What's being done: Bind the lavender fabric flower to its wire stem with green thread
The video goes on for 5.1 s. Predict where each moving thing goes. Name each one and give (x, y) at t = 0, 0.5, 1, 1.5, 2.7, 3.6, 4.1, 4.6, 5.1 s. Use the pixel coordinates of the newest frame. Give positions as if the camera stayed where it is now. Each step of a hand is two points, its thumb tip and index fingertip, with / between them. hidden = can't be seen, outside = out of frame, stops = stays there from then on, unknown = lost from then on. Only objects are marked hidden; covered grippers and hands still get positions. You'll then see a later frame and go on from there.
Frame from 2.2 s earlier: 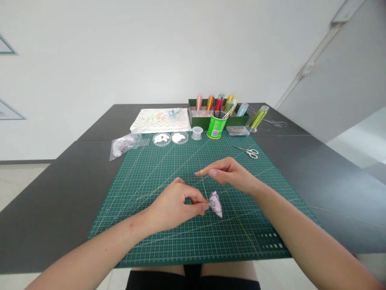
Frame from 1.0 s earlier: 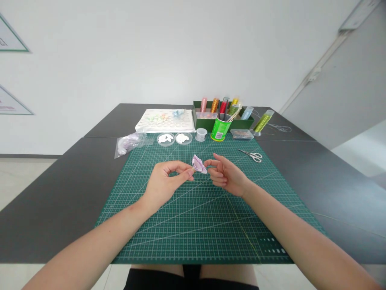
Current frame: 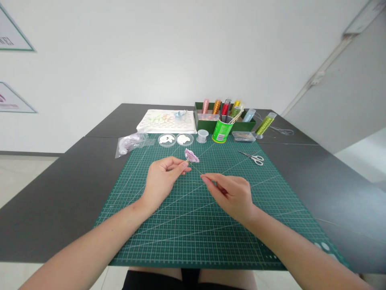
lavender fabric flower on wire stem: (191, 156) (210, 187) (219, 196) (198, 164) (218, 197) (204, 170) (200, 166) (194, 159) (197, 164)
thin green thread: (235, 224) (249, 216) (243, 218) (237, 210) (239, 213) (234, 212) (227, 204) (235, 217) (244, 223)
left hand: (190, 163)/(189, 167) (204, 187)/(201, 195) (211, 199)/(207, 206) (193, 169)/(190, 176) (209, 201)/(204, 207) (199, 177)/(200, 179) (196, 171)/(194, 176) (191, 165)/(190, 170) (194, 169)/(191, 175)
right hand: (204, 180)/(198, 181) (209, 180)/(202, 179) (204, 175)/(199, 176) (204, 185)/(201, 189) (218, 166)/(203, 186) (220, 156)/(203, 188) (213, 156)/(211, 162) (200, 177)/(195, 182) (209, 187)/(198, 188)

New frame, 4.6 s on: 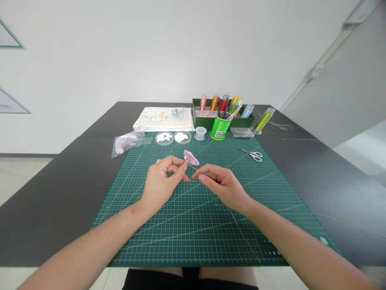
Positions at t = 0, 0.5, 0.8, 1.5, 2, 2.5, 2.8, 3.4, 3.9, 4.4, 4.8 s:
lavender fabric flower on wire stem: (191, 158) (194, 163) (210, 189) (202, 169) (190, 156) (204, 178) (212, 190) (209, 180) (204, 171) (190, 157) (194, 161)
thin green thread: (233, 216) (242, 223) (246, 218) (237, 213) (235, 211) (240, 215) (239, 215) (234, 212) (231, 209) (230, 199) (217, 213)
left hand: (187, 164)/(186, 168) (190, 168)/(188, 173) (202, 189)/(199, 195) (194, 175)/(191, 183) (184, 163)/(183, 170) (197, 182)/(195, 189) (203, 193)/(202, 200) (197, 183)/(198, 190) (195, 176)/(197, 174) (184, 163)/(185, 165) (187, 167)/(188, 169)
right hand: (197, 176)/(192, 181) (206, 187)/(195, 187) (208, 176)/(198, 177) (199, 176)/(196, 180) (204, 195)/(198, 195) (208, 185)/(200, 185) (207, 175)/(199, 174) (206, 185)/(206, 193) (210, 188)/(201, 193) (211, 156)/(211, 167) (207, 171)/(197, 160)

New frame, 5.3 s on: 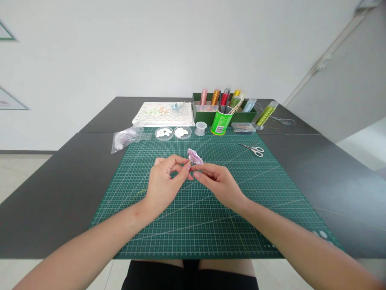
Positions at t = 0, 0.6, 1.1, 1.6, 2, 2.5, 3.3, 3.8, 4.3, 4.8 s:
lavender fabric flower on wire stem: (194, 157) (203, 169) (214, 190) (215, 184) (204, 166) (189, 151) (202, 171) (213, 193) (213, 192) (199, 160)
thin green thread: (229, 213) (244, 217) (239, 211) (235, 208) (232, 205) (235, 204) (240, 211) (240, 208) (233, 208) (230, 205)
left hand: (189, 164)/(190, 168) (198, 173)/(195, 180) (205, 192)/(202, 196) (205, 186)/(203, 193) (195, 171)/(192, 178) (184, 158)/(181, 164) (195, 175)/(193, 181) (205, 196)/(200, 201) (207, 195)/(201, 200) (191, 167)/(188, 173)
right hand: (193, 174)/(186, 173) (211, 182)/(201, 183) (208, 165)/(200, 167) (203, 163)/(197, 166) (200, 170)/(199, 178) (201, 177)/(197, 182) (216, 191)/(206, 195) (210, 165)/(201, 167) (201, 166)/(195, 168) (200, 178)/(194, 183)

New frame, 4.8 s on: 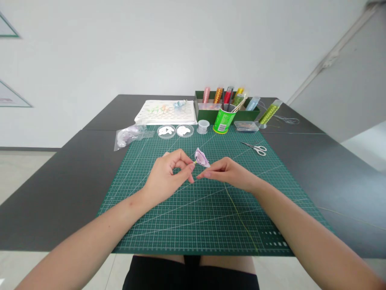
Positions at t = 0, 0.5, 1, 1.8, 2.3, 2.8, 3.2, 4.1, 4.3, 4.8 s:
lavender fabric flower on wire stem: (201, 158) (200, 156) (197, 152) (195, 151) (194, 151) (202, 164) (217, 193) (203, 161) (197, 154) (197, 156)
thin green thread: (233, 203) (234, 202) (232, 201) (232, 206) (239, 217) (248, 217) (242, 210) (235, 204) (236, 204) (240, 210)
left hand: (194, 164)/(191, 170) (194, 162)/(194, 160) (192, 158)/(191, 160) (191, 158)/(191, 160) (190, 158)/(190, 159) (197, 169)/(194, 176) (207, 195)/(204, 200) (196, 167)/(193, 174) (192, 160)/(189, 167) (191, 162)/(189, 168)
right hand: (202, 175)/(196, 181) (206, 179)/(196, 184) (208, 154)/(200, 168) (202, 172)/(189, 169) (206, 180)/(195, 181) (217, 178)/(201, 179) (212, 167)/(201, 167) (202, 175)/(199, 181) (204, 179)/(198, 184) (211, 187)/(203, 193)

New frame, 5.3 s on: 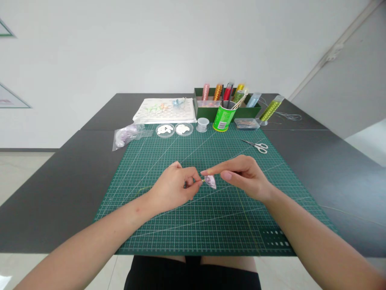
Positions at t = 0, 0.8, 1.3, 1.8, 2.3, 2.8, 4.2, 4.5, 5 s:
lavender fabric flower on wire stem: (210, 181) (214, 176) (202, 156) (200, 156) (192, 147) (196, 151) (221, 192) (220, 183) (201, 156)
thin green thread: (242, 206) (238, 203) (237, 203) (236, 203) (231, 202) (232, 206) (243, 205) (240, 205) (240, 203)
left hand: (199, 182)/(198, 188) (202, 179)/(199, 185) (194, 163)/(192, 167) (194, 162)/(194, 164) (187, 154)/(189, 156) (191, 158)/(192, 160) (210, 193)/(207, 199) (208, 185)/(204, 192) (194, 162)/(192, 168)
right hand: (217, 175)/(201, 179) (220, 153)/(201, 174) (237, 155)/(197, 177) (231, 155)/(195, 176) (210, 155)/(207, 161) (201, 171)/(190, 169) (211, 160)/(202, 163) (205, 163)/(199, 167) (206, 178)/(201, 184)

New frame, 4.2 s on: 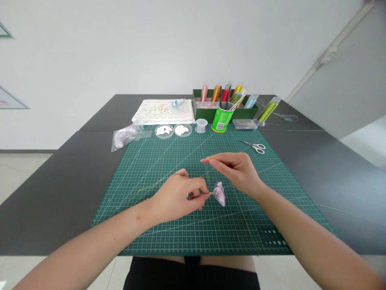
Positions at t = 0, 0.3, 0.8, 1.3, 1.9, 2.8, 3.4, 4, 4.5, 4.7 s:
lavender fabric flower on wire stem: (219, 193) (217, 184) (199, 157) (195, 155) (208, 177) (218, 186) (201, 158) (202, 159) (196, 153) (197, 154)
thin green thread: (240, 206) (237, 206) (237, 204) (241, 210) (242, 209) (237, 206) (234, 205) (232, 204) (230, 199) (232, 194)
left hand: (208, 194)/(204, 200) (206, 186)/(202, 193) (192, 164)/(189, 170) (189, 161)/(187, 168) (201, 181)/(197, 188) (205, 189)/(203, 196) (193, 165)/(191, 173) (193, 165)/(195, 165) (190, 159)/(192, 161) (190, 160)/(192, 162)
right hand: (208, 161)/(200, 164) (203, 164)/(197, 168) (204, 180)/(199, 185) (212, 198)/(205, 205) (217, 184)/(207, 187) (204, 167)/(197, 169) (205, 180)/(197, 185) (204, 183)/(195, 186) (210, 153)/(209, 155) (214, 151)/(218, 150)

